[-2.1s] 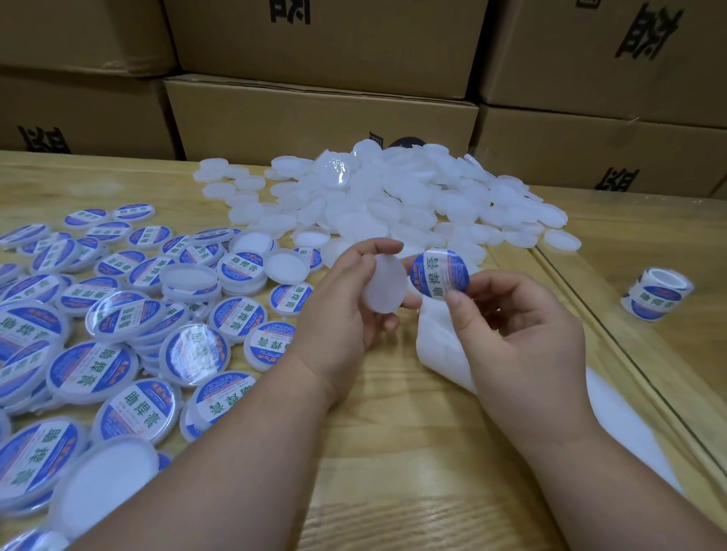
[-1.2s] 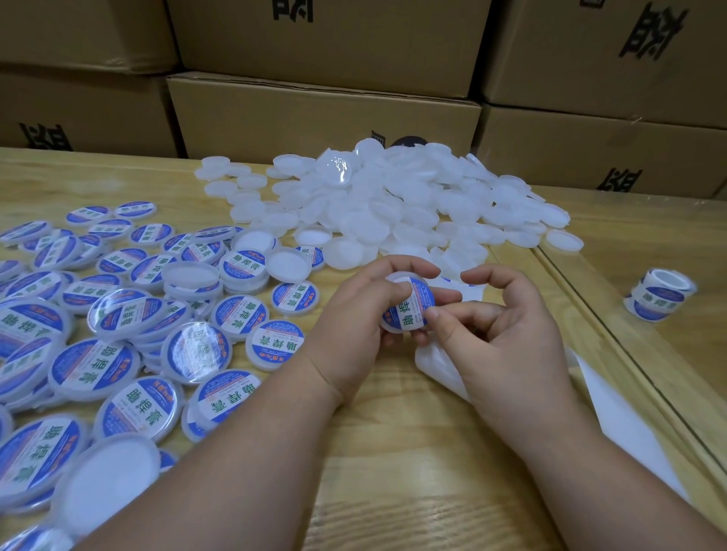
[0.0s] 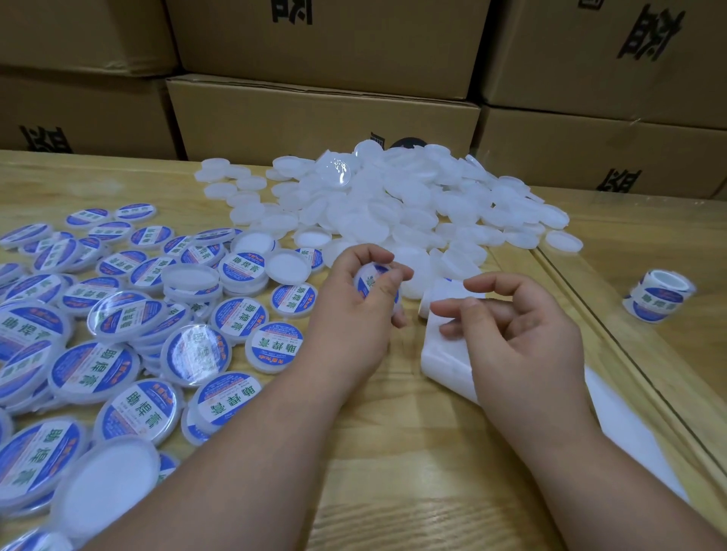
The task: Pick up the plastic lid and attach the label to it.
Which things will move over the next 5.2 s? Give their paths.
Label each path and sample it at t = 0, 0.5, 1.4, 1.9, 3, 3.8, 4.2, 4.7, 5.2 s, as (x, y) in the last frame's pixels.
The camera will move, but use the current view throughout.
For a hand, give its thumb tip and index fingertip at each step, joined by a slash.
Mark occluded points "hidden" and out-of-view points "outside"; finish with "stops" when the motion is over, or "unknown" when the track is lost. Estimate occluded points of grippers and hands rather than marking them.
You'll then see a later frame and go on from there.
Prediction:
translucent plastic lid: (377, 284) (361, 275) (285, 261) (295, 306) stops
translucent plastic lid: hidden hidden hidden hidden hidden (393, 289) (367, 276) (405, 298) (410, 304)
round blue label: (377, 284) (362, 275) (283, 259) (288, 303) stops
left hand: (394, 269)/(393, 258) (379, 300)/(373, 249) (319, 259)/(242, 236) (313, 255)/(309, 215) (428, 318)/(428, 279) (403, 266)/(383, 267) (381, 261)/(378, 289) (426, 300)/(435, 259) (453, 306)/(451, 284)
right hand: (466, 300)/(467, 285) (466, 303)/(463, 290) (469, 306)/(461, 297) (475, 306)/(465, 286) (477, 309)/(465, 294) (472, 285)/(495, 289) (470, 324)/(471, 325) (476, 327)/(475, 325) (452, 311)/(447, 301)

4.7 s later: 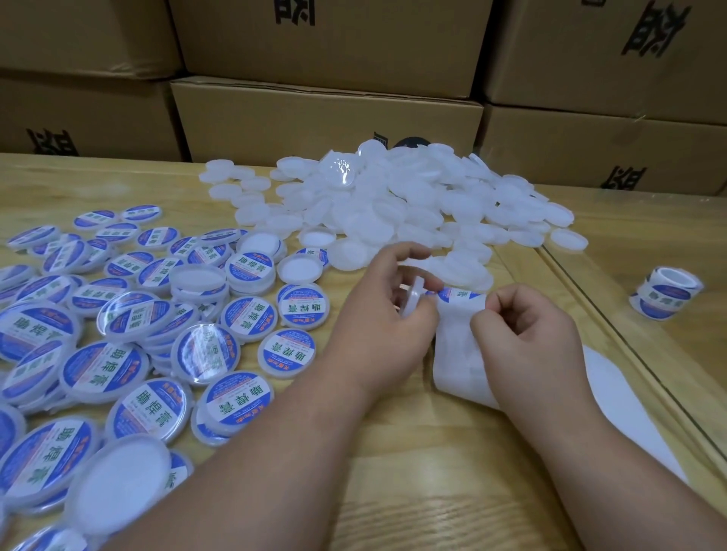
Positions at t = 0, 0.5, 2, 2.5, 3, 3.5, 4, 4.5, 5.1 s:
translucent plastic lid: (412, 296) (417, 302) (394, 289) (394, 289) (390, 296) (397, 282) (418, 299) (421, 298) (411, 285)
round blue label: (458, 295) (457, 295) (427, 285) (435, 294) (465, 271) (437, 286) (420, 301) (424, 301) (412, 285)
long white label backing strip: (460, 356) (460, 360) (468, 341) (492, 319) (474, 335) (464, 338) (453, 346) (453, 347) (468, 338)
left hand: (433, 298)/(442, 258) (460, 305)/(457, 282) (403, 285)/(426, 269) (405, 288)/(431, 274) (384, 267)/(407, 255) (370, 232)/(413, 247) (412, 289)/(440, 268) (431, 261)/(448, 270) (440, 288)/(427, 255)
right hand: (483, 325)/(482, 323) (459, 309)/(454, 299) (485, 312)/(475, 302) (476, 307)/(456, 292) (467, 294)/(477, 296) (449, 304)/(486, 253) (444, 309)/(464, 274) (444, 308)/(467, 272) (467, 295)/(486, 274)

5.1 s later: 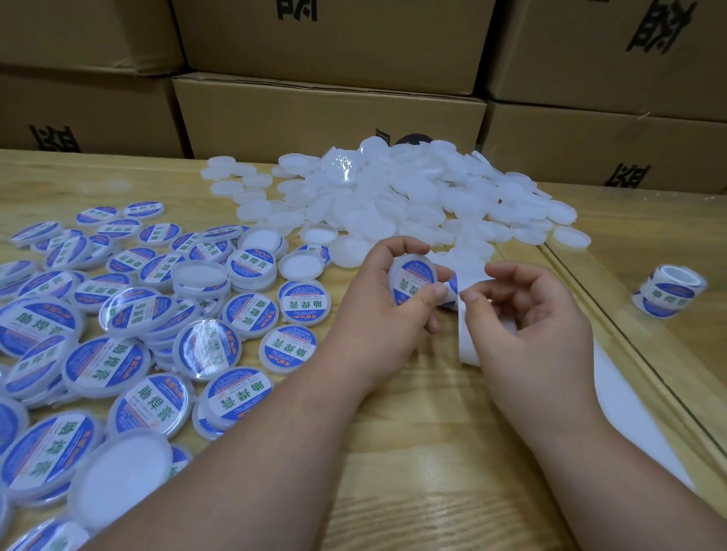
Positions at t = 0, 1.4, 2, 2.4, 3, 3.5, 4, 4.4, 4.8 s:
translucent plastic lid: (412, 281) (271, 288) stops
translucent plastic lid: hidden hidden hidden hidden (406, 305) (404, 291) (440, 312) (430, 312) (427, 307)
round blue label: (413, 281) (271, 287) stops
round blue label: hidden hidden (456, 294) (463, 303) (462, 308) (466, 305) (468, 299) (469, 294) (462, 289)
long white label backing strip: (469, 335) (460, 327) (459, 361) (459, 364) (459, 364) (461, 365) (464, 371) (471, 365) (463, 359)
left hand: (441, 285)/(428, 252) (426, 270)/(437, 262) (438, 320)/(459, 268) (423, 299)/(445, 271) (424, 291)/(382, 276) (414, 288)/(401, 288) (462, 312)/(476, 289) (470, 307)/(469, 293) (455, 292)/(459, 292)
right hand: (468, 292)/(488, 271) (471, 298)/(496, 280) (479, 295)/(498, 274) (463, 297)/(480, 288) (462, 309)/(466, 283) (471, 310)/(474, 292) (469, 298)/(471, 287) (485, 322)/(472, 278) (474, 321)/(465, 276)

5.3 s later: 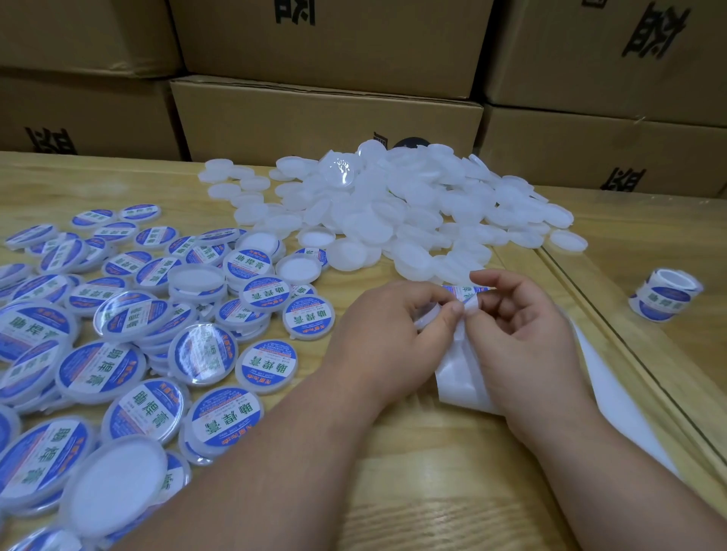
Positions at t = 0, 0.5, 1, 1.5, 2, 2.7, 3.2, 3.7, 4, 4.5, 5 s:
translucent plastic lid: (427, 316) (370, 276) (394, 290) (394, 275) (412, 293) (429, 297) (427, 296) (391, 275) (383, 273) (303, 245) (241, 276)
round blue label: (463, 295) (406, 274) (436, 295) (451, 285) (434, 296) (429, 300) (428, 299) (389, 278) (384, 276) (306, 248) hidden
long white label backing strip: (461, 369) (460, 353) (456, 357) (453, 351) (453, 365) (452, 369) (452, 368) (443, 350) (443, 345) stops
left hand: (459, 303)/(461, 307) (386, 268)/(407, 252) (413, 289)/(440, 286) (376, 242)/(401, 243) (408, 276)/(439, 264) (426, 296)/(461, 271) (423, 313)/(459, 273) (435, 274)/(418, 258) (356, 237)/(388, 248) (344, 247)/(343, 237) (389, 299)/(402, 265)
right hand: (462, 306)/(469, 276) (475, 319)/(472, 285) (455, 303)/(457, 291) (468, 303)/(463, 305) (458, 298)/(450, 312) (450, 302)/(443, 321) (447, 302)/(442, 316) (461, 305)/(453, 277) (467, 307)/(455, 290) (468, 308)/(454, 303) (478, 307)/(466, 303)

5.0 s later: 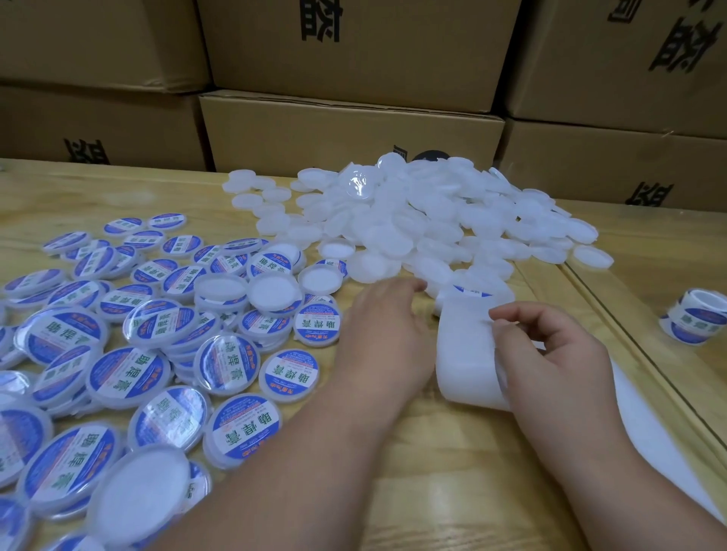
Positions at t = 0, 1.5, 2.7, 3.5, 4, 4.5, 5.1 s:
translucent plastic lid: hidden hidden (428, 311) (436, 313) (411, 296) (413, 300) (415, 310)
round blue label: hidden (475, 294) (483, 305) (459, 300) (443, 298) (458, 313) (479, 271)
long white label backing strip: (467, 358) (470, 370) (470, 383) (463, 387) (480, 376) (470, 385) (471, 373)
left hand: (411, 314)/(424, 279) (404, 266)/(426, 264) (456, 316)/(460, 306) (471, 316)/(479, 293) (424, 290)/(447, 271) (431, 303)/(456, 291) (431, 281)/(436, 276)
right hand: (502, 325)/(490, 320) (482, 327)/(507, 292) (495, 313)/(490, 314) (480, 326)/(466, 315) (499, 327)/(492, 306) (496, 330)/(478, 316) (492, 295)/(494, 295)

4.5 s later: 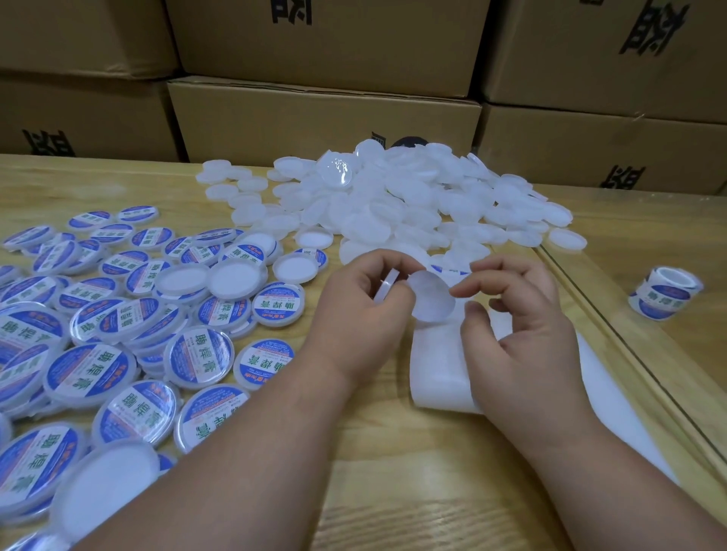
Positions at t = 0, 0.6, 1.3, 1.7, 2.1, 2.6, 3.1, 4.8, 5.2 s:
translucent plastic lid: (386, 285) (389, 294) (380, 277) (399, 285) (394, 286) (392, 276) (395, 275) (286, 316) (286, 316)
round blue label: (431, 296) (449, 252) (405, 290) (402, 284) (403, 287) (392, 277) (396, 275) (286, 314) (286, 314)
long white label backing strip: (443, 366) (442, 354) (431, 381) (431, 381) (431, 381) (431, 381) (437, 376) (470, 361) (474, 364)
left hand: (404, 287)/(428, 274) (401, 265)/(408, 260) (364, 249)/(398, 249) (389, 277)/(420, 261) (409, 247)/(424, 258) (409, 261)/(410, 246) (376, 235)/(403, 250) (458, 349)/(462, 304) (459, 352)/(464, 302)
right hand: (468, 311)/(448, 298) (461, 277)/(463, 276) (425, 282)/(420, 297) (425, 282)/(415, 295) (422, 284)/(411, 291) (446, 270)/(441, 258) (445, 273)/(440, 269) (526, 391)/(523, 362) unknown

